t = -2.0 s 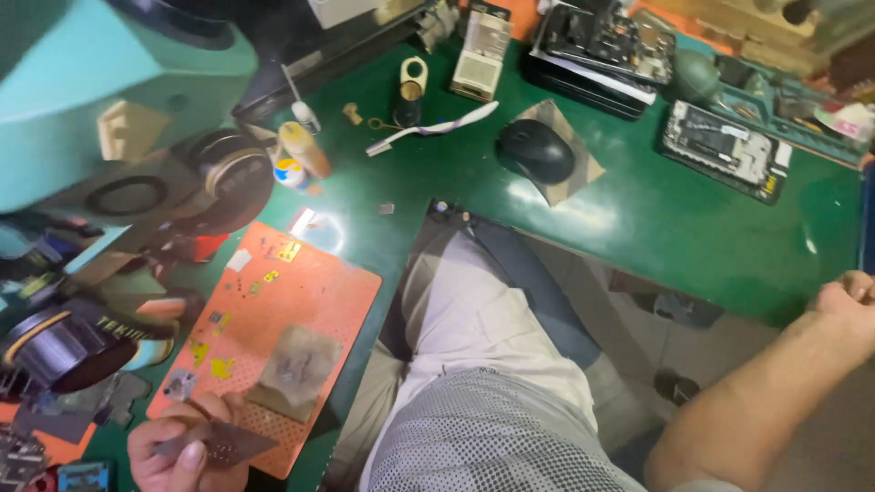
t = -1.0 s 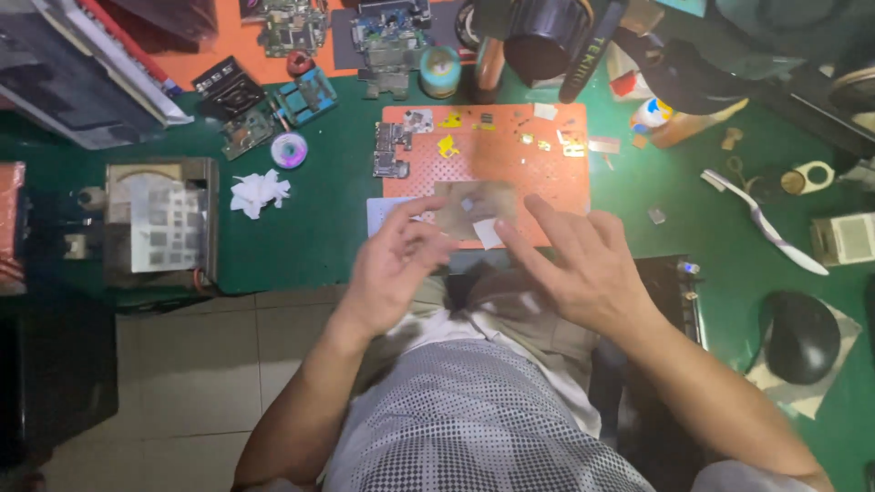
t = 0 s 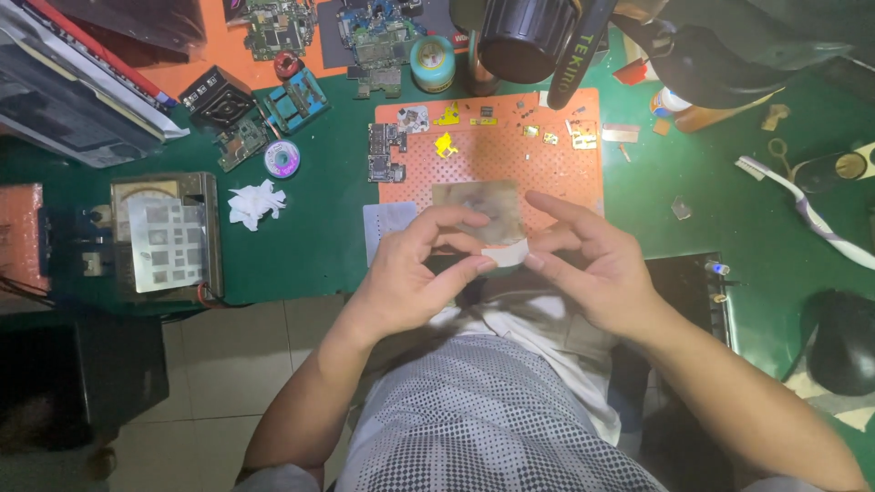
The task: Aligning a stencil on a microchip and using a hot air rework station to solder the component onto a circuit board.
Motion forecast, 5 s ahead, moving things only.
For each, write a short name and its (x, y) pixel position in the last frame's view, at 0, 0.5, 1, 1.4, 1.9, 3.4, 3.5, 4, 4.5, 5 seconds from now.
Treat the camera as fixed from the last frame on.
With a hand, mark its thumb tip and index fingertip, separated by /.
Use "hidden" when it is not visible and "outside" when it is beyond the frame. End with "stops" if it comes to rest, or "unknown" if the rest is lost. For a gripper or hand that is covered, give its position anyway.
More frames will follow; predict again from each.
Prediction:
white strip of tape: (506, 253) (547, 211) (528, 216) (524, 223) (526, 230) (526, 231) (528, 238) (533, 248) (502, 256) (505, 255)
small dark microchip: hidden hidden hidden (514, 228) (518, 233) hidden (526, 240) (517, 247) (509, 254) (509, 253)
left hand: (486, 262)/(484, 220) (471, 212)/(474, 204) (496, 221)/(493, 209) (509, 232)/(507, 215) (508, 232)/(507, 218) (512, 236)/(510, 226) (503, 235)/(501, 215) (509, 255)/(486, 213) (481, 261)/(458, 233) (466, 280)/(437, 235)
right hand: (530, 262)/(530, 197) (570, 220)/(584, 165) (545, 228)/(557, 176) (536, 233)/(546, 184) (536, 239)/(541, 189) (532, 244)/(542, 199) (534, 243)/(543, 199) (527, 253)/(537, 196) (513, 265)/(516, 209) (525, 253)/(524, 214)

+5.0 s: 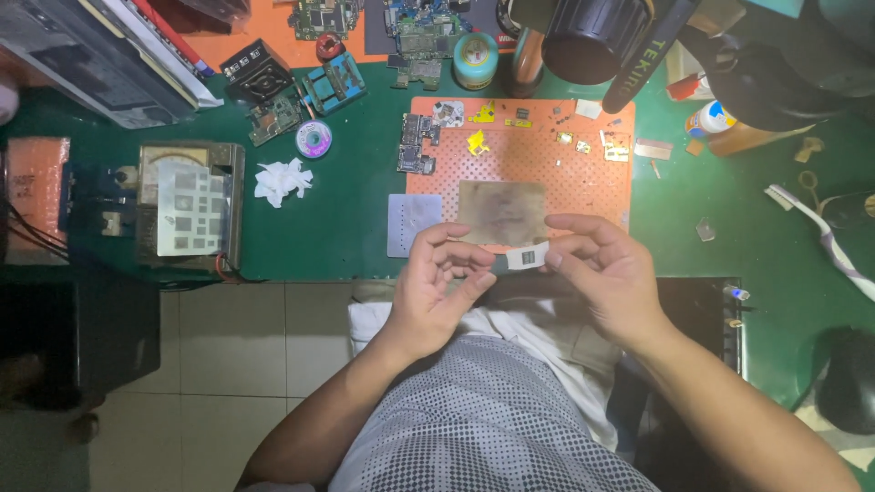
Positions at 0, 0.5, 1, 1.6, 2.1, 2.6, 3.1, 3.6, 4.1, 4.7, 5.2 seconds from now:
square metal reballing stencil: (413, 223) (418, 226) (450, 222) (482, 223) (532, 246) (526, 250) (528, 251) (528, 253) (544, 257) (557, 439) (559, 372)
white strip of tape: (528, 257) (538, 246) (543, 241) (542, 247) hidden hidden hidden hidden hidden (583, 406) (567, 332)
small dark microchip: (528, 257) (539, 246) (543, 241) (543, 247) hidden hidden hidden hidden hidden hidden hidden
left hand: (489, 277)/(465, 229) (416, 261)/(412, 226) (441, 243)/(403, 170) (466, 243)/(455, 188) (517, 262)/(510, 205) (512, 263)/(506, 205) (512, 265)/(505, 207) (509, 267)/(503, 211) (528, 272)/(522, 232) (552, 398)/(573, 391) (539, 344)/(547, 353)
right hand: (549, 256)/(552, 219) (559, 252)/(558, 217) (560, 245)/(559, 212) (562, 252)/(560, 218) (550, 270)/(542, 237) (552, 277)/(539, 244) (554, 278)/(538, 245) (555, 279)/(539, 245) (544, 290)/(556, 232) (613, 405)/(630, 394) (603, 361)/(610, 277)

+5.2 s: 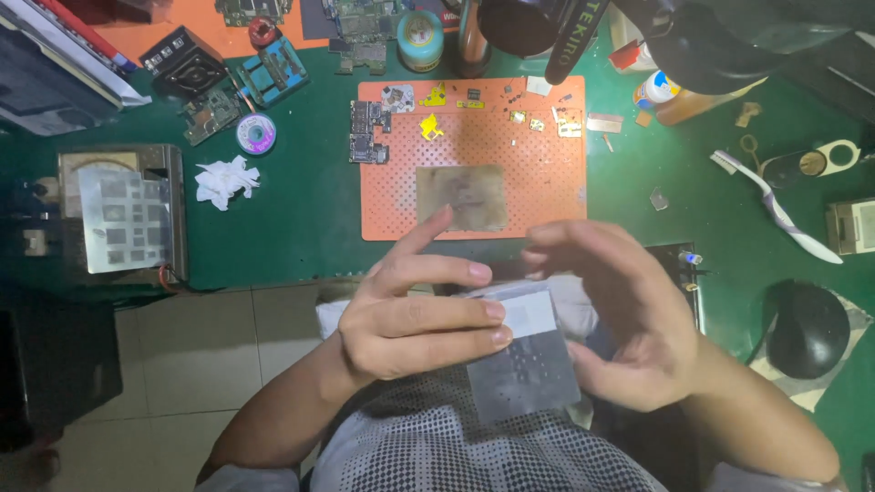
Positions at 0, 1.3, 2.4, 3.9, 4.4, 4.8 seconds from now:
square metal reballing stencil: (520, 355) (483, 280) (443, 194) (461, 205) (470, 200) (468, 201)
white strip of tape: (526, 313) (477, 268) hidden hidden hidden hidden
left hand: (500, 328)/(507, 337) (496, 275)/(439, 171) (428, 209)/(397, 142) (467, 234)/(453, 180) (471, 223)/(457, 186) (465, 222)/(455, 199)
right hand: (565, 338)/(565, 252) (512, 272)/(516, 211) (514, 233)/(509, 197) (487, 243)/(481, 227) (824, 235)/(818, 248) outside

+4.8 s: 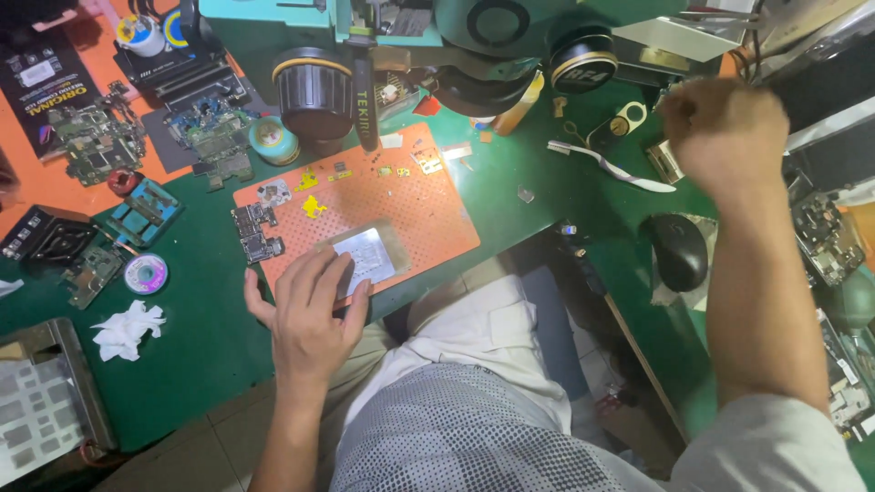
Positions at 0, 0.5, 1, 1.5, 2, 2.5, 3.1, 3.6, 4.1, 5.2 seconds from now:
square metal reballing stencil: (361, 261) (357, 268) (358, 261) (358, 260) (356, 260) (350, 260) (344, 258) (348, 250) stops
metal tweezers: hidden hidden hidden (532, 254) (515, 246) (515, 245) (418, 287) (398, 276) (398, 277) (410, 282)
left hand: (366, 280)/(349, 264) (356, 284)/(343, 271) (358, 281)/(343, 264) (359, 278)/(346, 262) (359, 277)/(349, 264) (353, 279)/(344, 266) (354, 273)/(354, 258) (357, 273)/(353, 251) (358, 271)/(352, 242) (378, 277)/(363, 235)
right hand: (682, 100)/(675, 113) (774, 41)/(753, 31) unknown

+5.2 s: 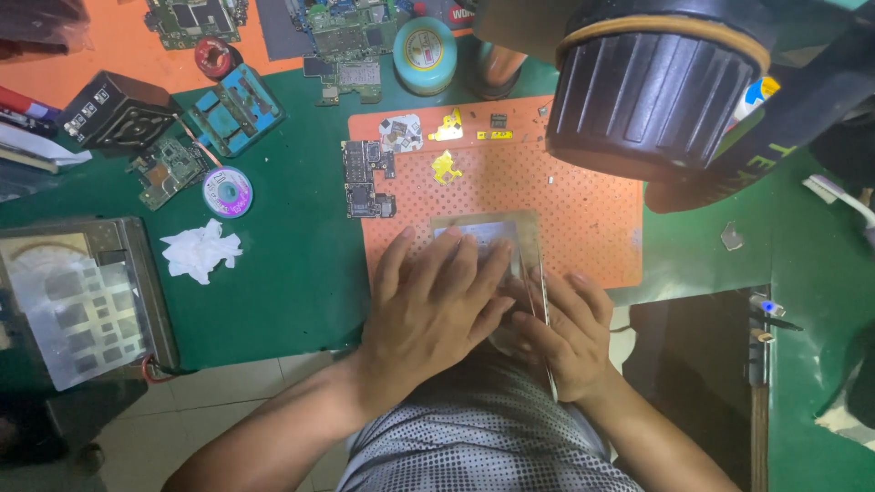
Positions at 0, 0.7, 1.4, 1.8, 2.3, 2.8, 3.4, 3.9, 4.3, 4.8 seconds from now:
metal tweezers: (544, 317) (682, 325) (693, 319) (689, 329) (546, 314) (548, 316) (640, 331) (650, 330) (657, 332) (696, 315)
left hand: (510, 303)/(512, 246) (502, 323)/(502, 263) (510, 319)/(492, 260) (498, 315)/(483, 270) (499, 312)/(485, 269) (505, 311)/(495, 254) (510, 326)/(501, 258) (506, 326)/(496, 255) (504, 316)/(505, 256) (505, 317)/(498, 256)
right hand: (522, 346)/(516, 320) (679, 357)/(686, 305) (695, 327)/(692, 302) (685, 345)/(685, 310) (545, 349)/(544, 312) (548, 348)/(544, 314) (645, 352)/(639, 314) (655, 349)/(651, 311) (661, 351)/(660, 314) (700, 331)/(698, 301)

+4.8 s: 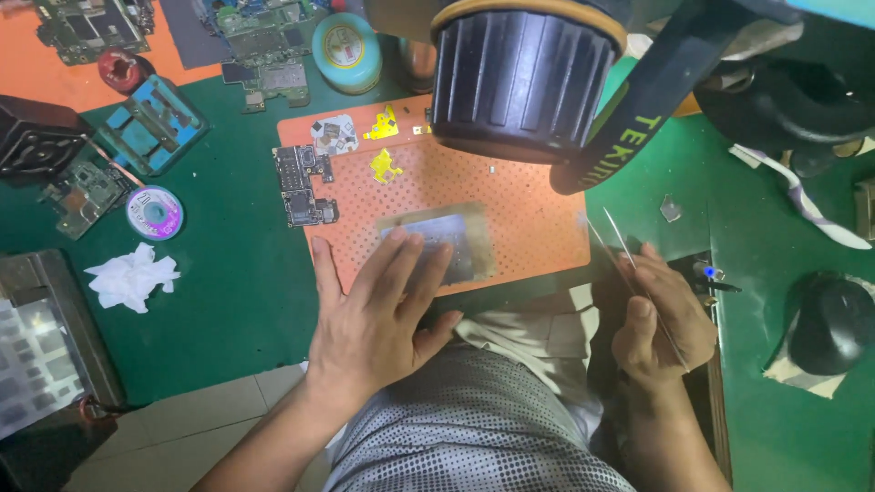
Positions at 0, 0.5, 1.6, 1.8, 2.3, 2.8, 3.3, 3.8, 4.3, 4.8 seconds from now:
metal tweezers: (640, 287) (638, 283) (519, 314) (502, 306) (497, 297) (533, 304) (545, 303) stops
left hand: (459, 310)/(444, 250) (460, 311)/(432, 251) (454, 304)/(429, 255) (455, 304)/(430, 252) (463, 307)/(440, 241) (475, 314)/(443, 243) (485, 319)/(444, 239) (474, 315)/(451, 245) (457, 305)/(432, 247) (444, 304)/(434, 264)
right hand: (645, 302)/(641, 273) (639, 296)/(637, 269) (523, 335)/(517, 301) (500, 330)/(496, 296) (494, 328)/(489, 297) (534, 325)/(530, 292) (545, 320)/(541, 286) stops

